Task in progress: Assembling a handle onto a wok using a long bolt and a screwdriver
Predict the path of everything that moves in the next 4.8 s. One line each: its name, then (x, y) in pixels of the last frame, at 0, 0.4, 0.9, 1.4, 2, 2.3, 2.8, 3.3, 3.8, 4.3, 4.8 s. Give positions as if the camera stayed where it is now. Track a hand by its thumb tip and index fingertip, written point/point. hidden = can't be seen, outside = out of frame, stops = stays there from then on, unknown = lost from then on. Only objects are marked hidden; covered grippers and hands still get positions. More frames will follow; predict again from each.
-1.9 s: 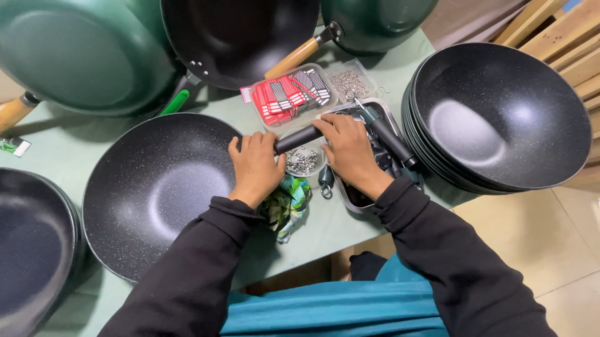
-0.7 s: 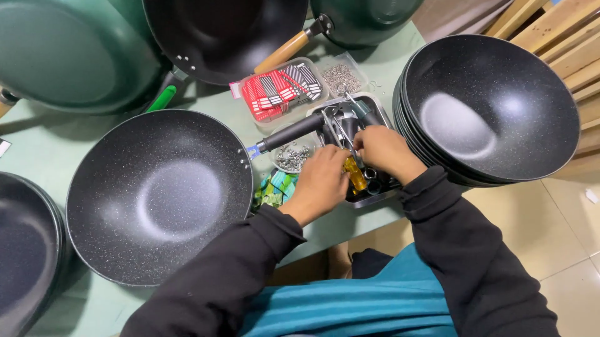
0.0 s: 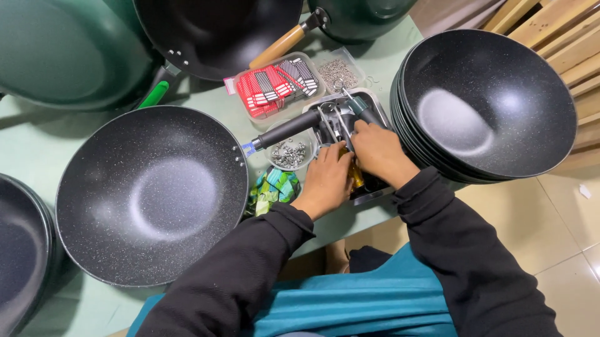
dark green handle end cap: hidden (355, 138) (359, 123) (310, 122) (228, 154) (202, 169) (171, 174) (92, 169) (130, 166) (144, 162) (151, 182)
long metal eye bolt: hidden hidden (360, 84) (297, 79) (190, 137) (172, 164) (196, 176) (210, 155) (234, 117) (218, 141) (207, 153)
left hand: (349, 179)/(348, 155) (350, 175)/(348, 148) (343, 146)/(346, 130) (315, 122)/(312, 104) (221, 153)/(217, 140) (194, 170)/(188, 157) (159, 175)/(157, 163) (87, 169)/(76, 162) (145, 169)/(117, 156) (119, 160)/(141, 162) (138, 177)/(141, 159)
right hand: (361, 156)/(360, 144) (355, 148)/(357, 130) (361, 135)/(362, 112) (320, 141)/(308, 109) (245, 168)/(240, 153) (231, 179)/(226, 171) (241, 178)/(237, 171) (257, 173)/(251, 163) (266, 169)/(263, 156) (262, 174)/(253, 161) (253, 176)/(244, 165)

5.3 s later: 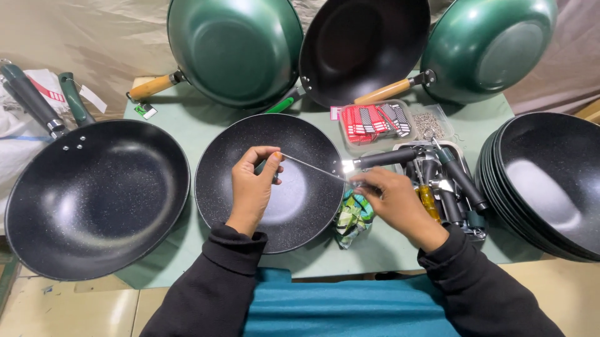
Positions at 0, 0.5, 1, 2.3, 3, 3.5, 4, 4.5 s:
dark green handle end cap: (263, 168) (299, 196) (277, 180) (261, 168) (292, 197) (276, 179) (272, 176) (272, 176)
long metal eye bolt: (317, 168) (339, 156) (316, 146) (288, 158) (327, 164) (311, 159) (302, 163) (306, 168)
left hand: (279, 152)/(279, 150) (305, 172)/(309, 173) (278, 156)/(279, 155) (253, 144)/(261, 135) (300, 179)/(300, 173) (274, 161)/(273, 147) (281, 169)/(276, 130) (282, 170)/(282, 135)
right hand: (354, 188)/(349, 178) (370, 137)/(373, 126) (356, 134)/(353, 123) (327, 173)/(324, 166) (358, 151)/(355, 140) (353, 167)/(346, 155) (328, 183)/(319, 182) (325, 186)/(314, 185)

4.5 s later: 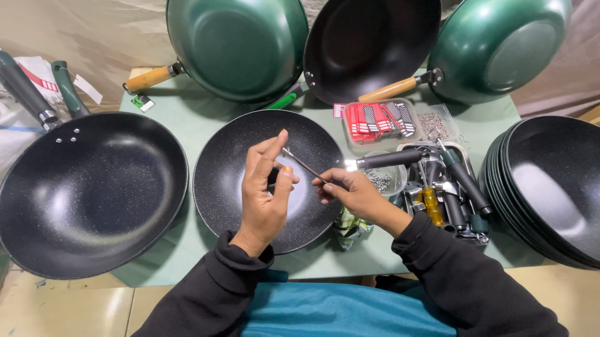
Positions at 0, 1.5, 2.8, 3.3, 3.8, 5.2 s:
dark green handle end cap: (272, 175) (267, 159) (304, 172) (317, 181) (328, 191) (412, 154)
long metal eye bolt: (307, 167) (297, 158) (290, 163) (287, 161) (313, 194) (401, 144)
left hand: (283, 170)/(284, 134) (270, 157)/(271, 136) (297, 160)/(299, 144) (308, 173)/(311, 163) (324, 188)/(333, 184) (340, 172)/(338, 156)
right hand: (325, 185)/(314, 184) (326, 181)/(315, 177) (323, 190)/(318, 163) (313, 193)/(311, 173) (318, 190)/(311, 171) (426, 156)/(420, 150)

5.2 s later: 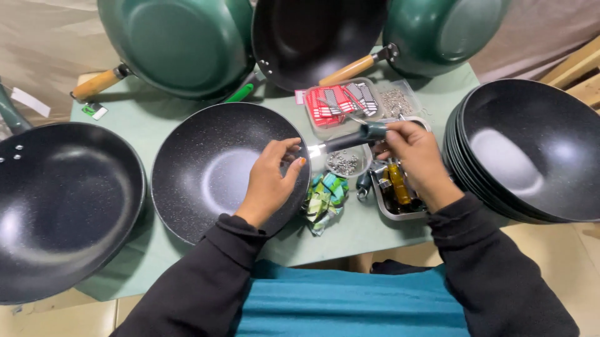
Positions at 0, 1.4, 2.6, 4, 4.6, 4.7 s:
dark green handle end cap: (375, 132) (422, 169) (417, 143) (385, 139) stops
long metal eye bolt: (363, 123) (407, 157) (402, 138) stops
left hand: (301, 158)/(298, 142) (325, 161)/(327, 139) (329, 156)/(326, 142) stops
right hand: (388, 133)/(382, 128) (438, 175)/(433, 172) (449, 143)/(449, 133) (388, 133)/(399, 122) stops

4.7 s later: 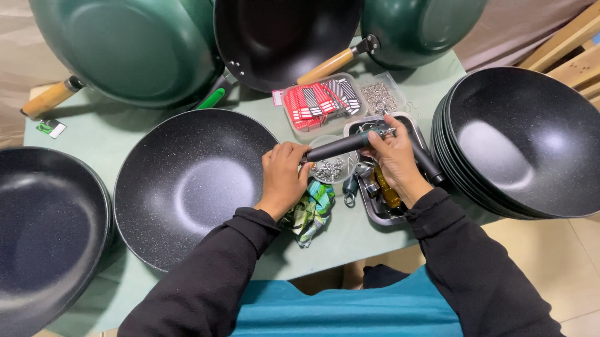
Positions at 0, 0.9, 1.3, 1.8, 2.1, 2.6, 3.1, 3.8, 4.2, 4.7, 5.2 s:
right hand: (372, 134)/(387, 117) (368, 136)/(383, 122) (394, 131)/(384, 124) (394, 130)/(382, 126) (391, 129)/(382, 123) (390, 130)/(383, 121) (390, 130)/(383, 122) (378, 129)/(380, 121) (375, 132)/(379, 120) (377, 133)/(379, 121) (369, 136)/(381, 119)

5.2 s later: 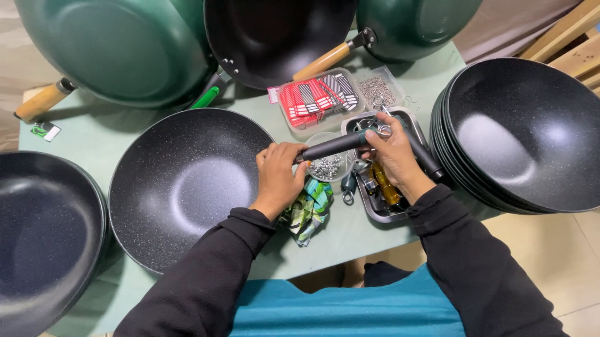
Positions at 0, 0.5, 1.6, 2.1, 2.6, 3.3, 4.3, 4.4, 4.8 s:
right hand: (367, 132)/(378, 115) (366, 133)/(376, 114) (373, 128)/(380, 116) (370, 131)/(380, 114) (372, 129)/(377, 119) (373, 129)/(376, 120) (372, 131)/(378, 118) (372, 132)/(378, 118) (385, 127)/(386, 116)

